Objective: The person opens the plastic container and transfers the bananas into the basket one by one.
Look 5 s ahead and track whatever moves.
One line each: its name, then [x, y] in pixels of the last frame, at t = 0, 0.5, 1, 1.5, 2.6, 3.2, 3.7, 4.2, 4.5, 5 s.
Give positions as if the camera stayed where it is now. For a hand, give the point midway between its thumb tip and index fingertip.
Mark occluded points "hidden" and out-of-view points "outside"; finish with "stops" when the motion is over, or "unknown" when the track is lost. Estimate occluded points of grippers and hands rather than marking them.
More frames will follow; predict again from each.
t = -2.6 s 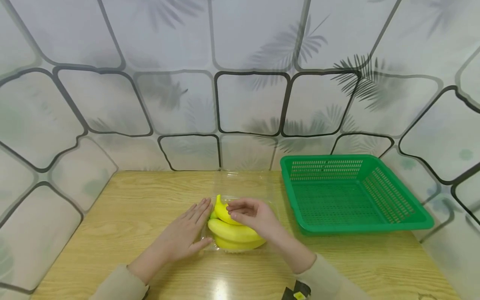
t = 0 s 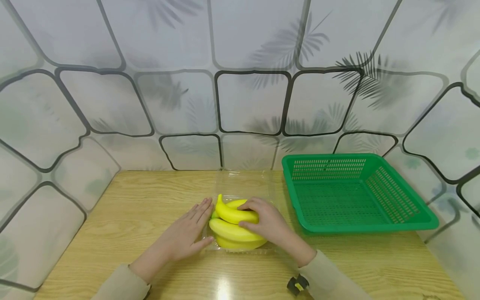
small curved yellow banana: [237, 217] [237, 217] [237, 213] [238, 208] [263, 191] [283, 187] [304, 186] [315, 192] [320, 196] [325, 201]
right hand: [238, 217] [238, 216] [238, 213] [241, 209] [265, 192] [285, 188] [304, 187] [316, 192] [321, 196] [326, 201]

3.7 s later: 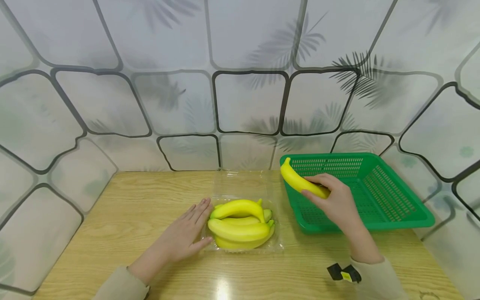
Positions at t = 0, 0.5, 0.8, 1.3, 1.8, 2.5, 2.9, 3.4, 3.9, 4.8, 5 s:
small curved yellow banana: [301, 185] [313, 191] [318, 195] [322, 200] [328, 221] stops
right hand: [302, 186] [314, 191] [319, 195] [324, 200] [324, 204] [323, 201] [321, 200] [315, 198] [302, 201] [276, 205] [272, 207]

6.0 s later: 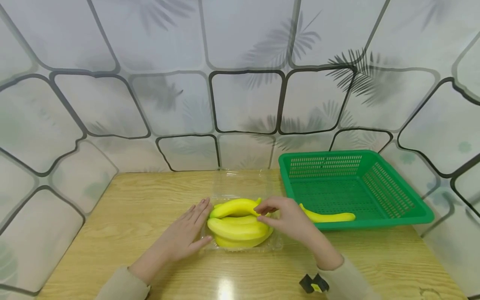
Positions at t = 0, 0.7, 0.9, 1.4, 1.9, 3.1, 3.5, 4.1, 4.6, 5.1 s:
right hand: [256, 215] [250, 222] [249, 223] [246, 227] [242, 230] [241, 232] [240, 233] [241, 232] [242, 231] [244, 229]

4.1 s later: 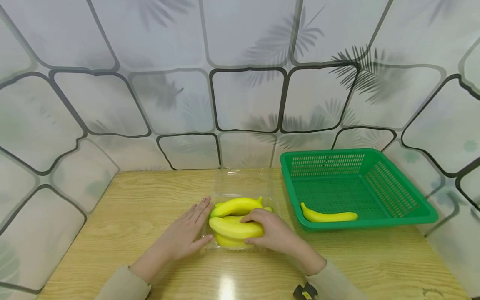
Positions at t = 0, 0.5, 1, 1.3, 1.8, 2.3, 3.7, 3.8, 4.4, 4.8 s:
large pale yellow banana: [241, 229] [243, 229] [244, 225] [246, 223] [250, 216] [256, 212] [292, 193] [295, 191] [312, 190] [324, 192]
right hand: [242, 232] [244, 230] [245, 228] [247, 225] [253, 218] [259, 213] [295, 195] [298, 194] [314, 192] [326, 194]

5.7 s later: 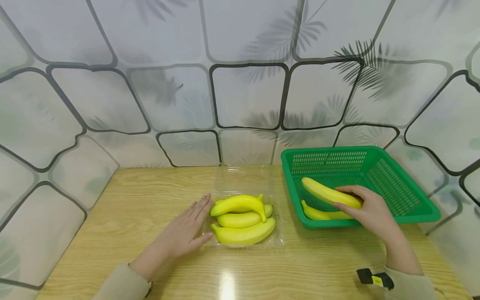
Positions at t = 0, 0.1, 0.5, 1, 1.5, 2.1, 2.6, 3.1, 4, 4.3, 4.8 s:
right hand: [334, 196] [334, 197] [334, 198] [330, 202] [333, 200] [331, 195] [325, 193] [315, 191] [295, 189] [287, 189] [278, 193]

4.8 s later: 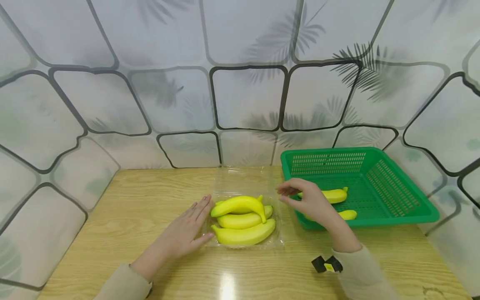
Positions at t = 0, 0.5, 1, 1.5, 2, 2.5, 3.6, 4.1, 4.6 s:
right hand: [278, 194] [270, 198] [260, 200] [252, 201] [243, 201] [242, 199] [242, 203] stops

